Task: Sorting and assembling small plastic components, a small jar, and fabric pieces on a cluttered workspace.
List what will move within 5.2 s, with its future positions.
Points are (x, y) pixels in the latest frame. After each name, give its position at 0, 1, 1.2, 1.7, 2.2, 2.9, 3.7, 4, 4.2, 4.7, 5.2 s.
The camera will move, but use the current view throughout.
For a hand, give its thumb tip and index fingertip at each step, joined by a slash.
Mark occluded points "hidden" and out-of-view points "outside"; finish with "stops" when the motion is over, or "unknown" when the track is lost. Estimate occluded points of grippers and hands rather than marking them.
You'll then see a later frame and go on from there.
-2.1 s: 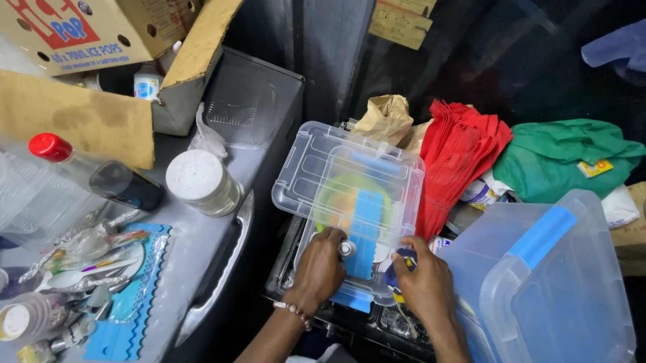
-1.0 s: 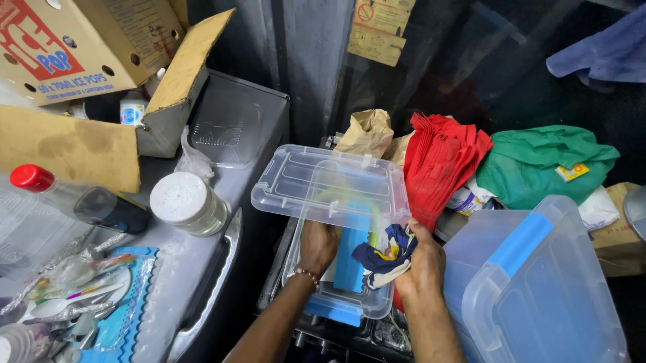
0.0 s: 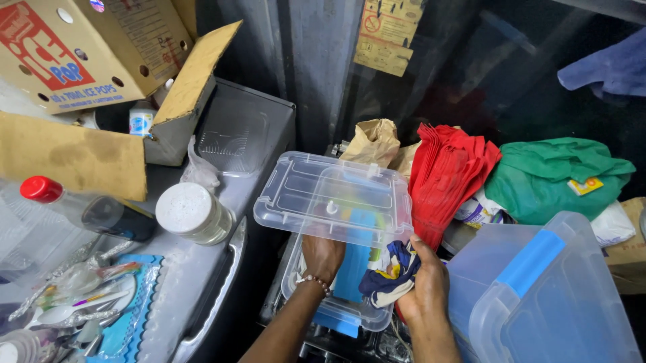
navy, yellow and white cloth: (391, 274) (389, 275) (390, 278) (389, 280) (250, 306) outside outside outside outside outside outside
clear plastic box lid: (334, 199) (333, 202) (335, 204) (338, 206) (302, 212) stops
small white squeeze bottle: (331, 210) (332, 207) (333, 213) (335, 236) stops
blue scraper with coarse teeth: (126, 313) (126, 313) (126, 313) (126, 313) (126, 313) (126, 313) (147, 313) (184, 297) (195, 295) (129, 345) outside
left hand: (338, 216)/(332, 204) (341, 229)/(330, 204) (334, 246)/(338, 215) (334, 273)/(330, 259) (220, 335)/(233, 293) outside outside outside outside outside outside
right hand: (411, 237)/(412, 237) (408, 240)/(409, 234) (409, 241)/(411, 236) (391, 260)/(421, 242) (260, 277)/(257, 256) (121, 340)/(135, 322) (115, 339)/(144, 307) (158, 315)/(193, 279) (173, 314)/(210, 278) outside outside/(145, 349)

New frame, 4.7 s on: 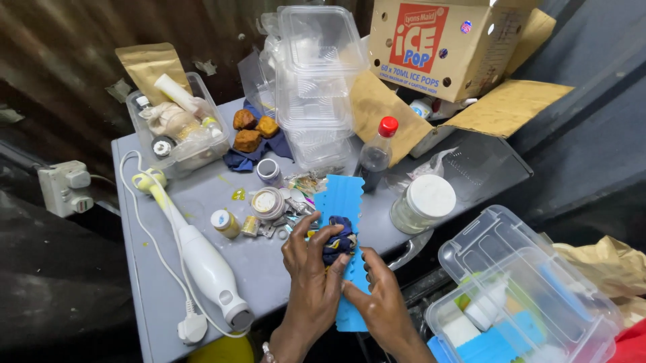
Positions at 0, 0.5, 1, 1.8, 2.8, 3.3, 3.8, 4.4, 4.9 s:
navy, yellow and white cloth: (337, 240) (324, 196) (288, 224) (289, 257) (277, 232) (336, 222) (317, 270) (314, 274) (304, 285)
blue scraper with coarse teeth: (344, 252) (333, 283) (331, 293) (265, 274) (302, 288) (334, 291) (319, 288) (301, 264) (286, 233)
left hand: (343, 254)/(342, 229) (335, 212)/(331, 183) (320, 233)/(278, 212) (230, 223)/(262, 203) (298, 248)/(298, 214) (307, 258)/(310, 235) (283, 246)/(338, 254) (268, 230)/(286, 218) (257, 208)/(276, 179)
right hand: (340, 276)/(335, 249) (338, 301)/(348, 263) (322, 290)/(316, 266) (364, 248)/(359, 245) (313, 280)/(300, 254) (360, 218)/(339, 199) (310, 302)/(301, 266) (308, 304)/(297, 258) (301, 340)/(272, 293)

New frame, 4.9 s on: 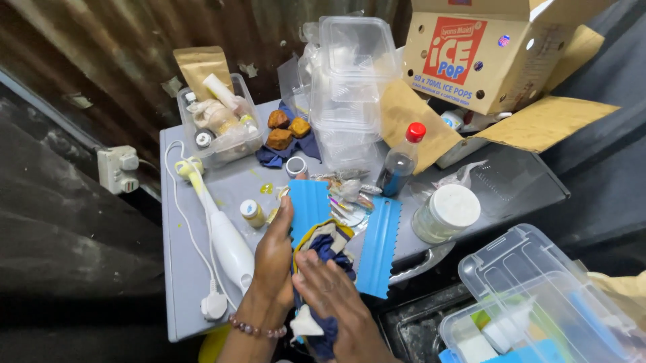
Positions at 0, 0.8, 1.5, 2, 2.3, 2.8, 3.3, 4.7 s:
navy, yellow and white cloth: (323, 272) (313, 249) (326, 203) (305, 272) (324, 246) (328, 224) (308, 196) (385, 250)
blue scraper with coarse teeth: (310, 227) (309, 214) (321, 244) (276, 204) (294, 209) (280, 206) (293, 176) (313, 182)
left hand: (286, 197)/(306, 174) (269, 180)/(306, 168) (299, 203)/(301, 185) (258, 177)/(264, 161) (268, 173)/(289, 159) (271, 194)/(280, 221) (281, 183)/(307, 186) (296, 157)/(303, 189)
right hand: (316, 322)/(293, 277) (298, 264)/(295, 221) (311, 211)/(300, 217) (290, 283)/(286, 240) (299, 257)/(320, 211) (299, 209)/(314, 227) (290, 221)/(310, 181) (410, 205)/(394, 204)

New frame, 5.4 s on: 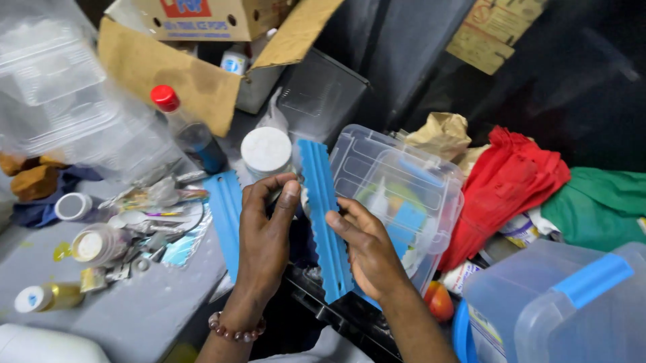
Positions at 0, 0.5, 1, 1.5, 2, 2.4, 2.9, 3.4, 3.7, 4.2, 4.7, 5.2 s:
navy, yellow and white cloth: (299, 227) (330, 208) (333, 225) (332, 233) (270, 257) (258, 279) (220, 248) (108, 250) (93, 295) (125, 213) (131, 252) (116, 277)
blue scraper with coarse teeth: (325, 222) (405, 303) (382, 244) stops
blue scraper with fine teeth: (226, 217) (226, 217) (226, 217) (230, 217) (236, 225) (222, 256) (209, 257) (183, 252) (156, 247) (184, 259) (172, 263) (153, 275)
left hand: (295, 181)/(292, 177) (335, 186)/(326, 168) (332, 204)/(328, 189) (259, 248)/(257, 235) (233, 271)/(222, 269) (222, 282)/(215, 248) (147, 281)/(172, 239) (82, 302)/(145, 242) (41, 307)/(109, 269) (126, 294)/(120, 251) (160, 305)/(117, 253) (111, 304)/(95, 250)
right hand: (325, 213)/(323, 196) (410, 306)/(404, 279) (400, 288)/(398, 285) (329, 245)/(325, 222) (260, 256)/(259, 244) (245, 287)/(243, 262) (211, 251)/(222, 216) (114, 256)/(102, 243) (101, 312)/(95, 295) (118, 219)/(129, 208) (125, 258)/(125, 242) (114, 294)/(106, 278)

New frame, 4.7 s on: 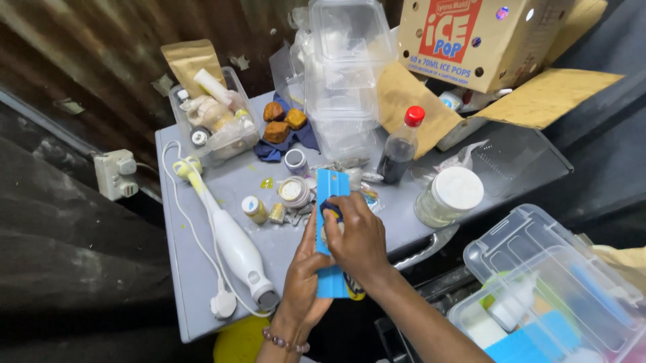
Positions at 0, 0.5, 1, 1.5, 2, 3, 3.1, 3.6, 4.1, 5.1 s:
navy, yellow and white cloth: (331, 211) (318, 223) (354, 165) (333, 227) (350, 227) (331, 173) (310, 200) (278, 243) (322, 168) (342, 218)
blue scraper with fine teeth: (333, 234) (318, 233) (344, 234) (316, 208) (308, 194) (308, 238) (301, 227) (295, 203) (307, 236) (310, 232)
left hand: (336, 260)/(319, 206) (314, 240)/(311, 197) (339, 244)/(330, 197) (308, 208)/(299, 176) (301, 200)/(283, 168) (296, 233)/(310, 197) (287, 223)/(300, 207) (266, 204)/(289, 181) (302, 247)/(303, 201) (311, 242)/(303, 193)
right hand: (328, 213)/(329, 202) (315, 234)/(311, 220) (352, 164)/(354, 153) (328, 241)/(327, 220) (354, 211)/(348, 189) (333, 187)/(322, 168) (314, 217)/(299, 197) (284, 258)/(262, 238) (332, 173)/(324, 156) (333, 197)/(341, 181)

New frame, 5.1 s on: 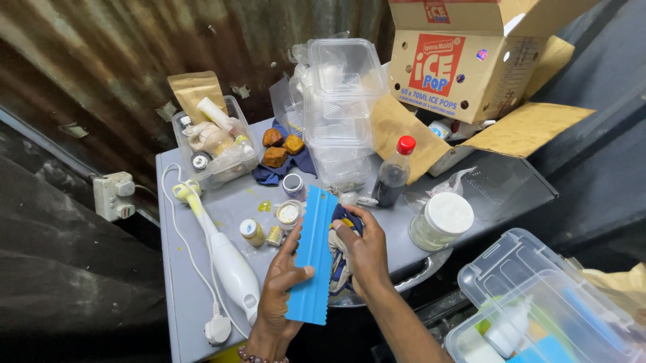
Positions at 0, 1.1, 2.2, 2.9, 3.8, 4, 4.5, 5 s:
navy, yellow and white cloth: (343, 242) (313, 208) (322, 214) (306, 275) hidden hidden (464, 331) (446, 320)
blue scraper with fine teeth: (313, 255) (322, 285) (315, 263) (267, 226) (415, 284) (444, 292) (571, 352) (499, 354)
left hand: (314, 266)/(306, 217) (323, 257)/(306, 226) (305, 236)/(293, 220) (244, 210)/(226, 205) (411, 253)/(397, 238) (446, 266)/(432, 256) (480, 307)/(474, 289) (460, 294)/(454, 282)
right hand: (335, 221)/(342, 205) (324, 219)/(306, 202) (320, 229)/(321, 204) (310, 294)/(290, 273) (422, 283)/(408, 252) (456, 286)/(442, 260) (567, 349)/(572, 340) outside/(514, 339)

